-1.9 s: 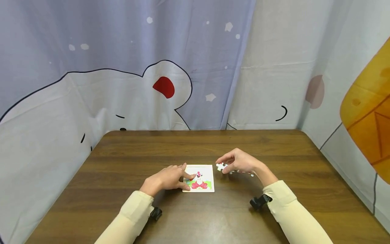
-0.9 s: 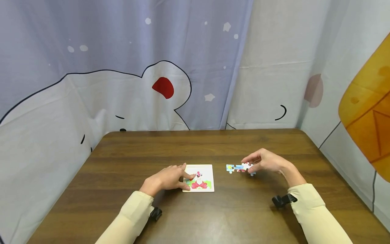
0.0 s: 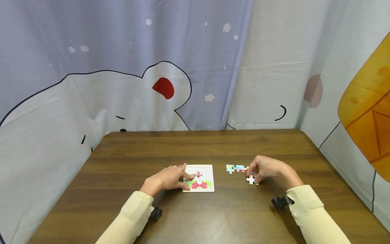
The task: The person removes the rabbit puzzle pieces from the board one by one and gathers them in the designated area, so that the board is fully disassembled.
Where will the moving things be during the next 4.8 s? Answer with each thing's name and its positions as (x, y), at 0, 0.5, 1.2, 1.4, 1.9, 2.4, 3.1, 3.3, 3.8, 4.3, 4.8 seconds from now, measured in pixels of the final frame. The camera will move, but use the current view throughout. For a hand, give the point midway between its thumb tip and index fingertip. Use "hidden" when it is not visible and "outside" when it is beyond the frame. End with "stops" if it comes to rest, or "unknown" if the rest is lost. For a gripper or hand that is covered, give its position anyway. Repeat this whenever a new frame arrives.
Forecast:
right hand: (249, 179) (248, 177) (247, 178) (247, 177) (248, 178) (245, 171) (236, 166) (235, 168) (234, 169) (211, 171) (198, 171)

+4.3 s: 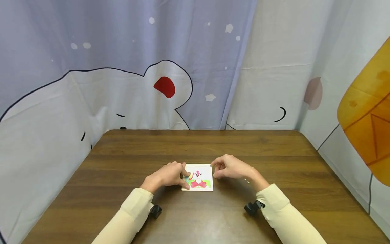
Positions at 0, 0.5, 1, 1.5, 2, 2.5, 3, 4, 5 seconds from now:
pink rabbit-face puzzle piece: (198, 175) (198, 175) (199, 175) (198, 175) (198, 174) (199, 173) (199, 171) (234, 170) (241, 177)
right hand: (211, 171) (198, 171) (195, 174) (194, 175) (194, 174) (194, 175) (193, 172) (228, 168) (236, 175)

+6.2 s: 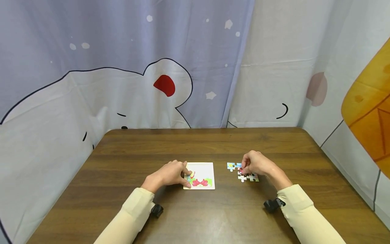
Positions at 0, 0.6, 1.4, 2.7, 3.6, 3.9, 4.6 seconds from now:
blue and yellow puzzle edge piece: (191, 174) (191, 174) (191, 174) (191, 174) (191, 174) (191, 175) (201, 172)
right hand: (240, 170) (238, 165) (232, 166) (197, 171) (190, 174) (189, 175) (201, 171)

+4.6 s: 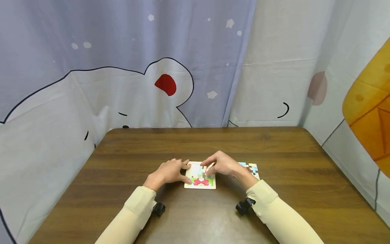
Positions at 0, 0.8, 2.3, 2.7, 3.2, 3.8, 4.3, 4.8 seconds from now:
blue and yellow puzzle edge piece: (202, 171) (230, 166) (233, 173) stops
right hand: (202, 170) (228, 165) (232, 172) (231, 173) (231, 173) (231, 173) (231, 173) (228, 166)

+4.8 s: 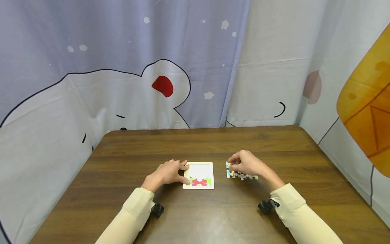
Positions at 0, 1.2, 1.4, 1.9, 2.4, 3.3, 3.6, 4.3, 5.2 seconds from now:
green and pink puzzle corner piece: (207, 182) (207, 182) (207, 182) (207, 181) (207, 181) (206, 181) (206, 181) (216, 179) (251, 179)
right hand: (226, 165) (206, 177) (204, 179) (203, 180) (203, 182) (202, 182) (202, 181) (211, 179) (245, 178)

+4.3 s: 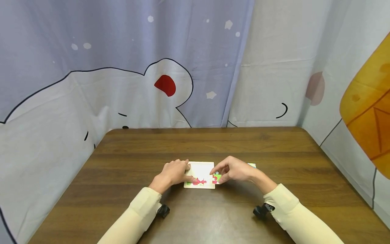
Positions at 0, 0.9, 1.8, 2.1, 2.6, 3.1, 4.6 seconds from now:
green and pink puzzle corner piece: (217, 179) (252, 179) (260, 185) (258, 185) (257, 185) (256, 186) hidden
right hand: (213, 178) (247, 178) (253, 185) (252, 183) (254, 183) (252, 184) (227, 178)

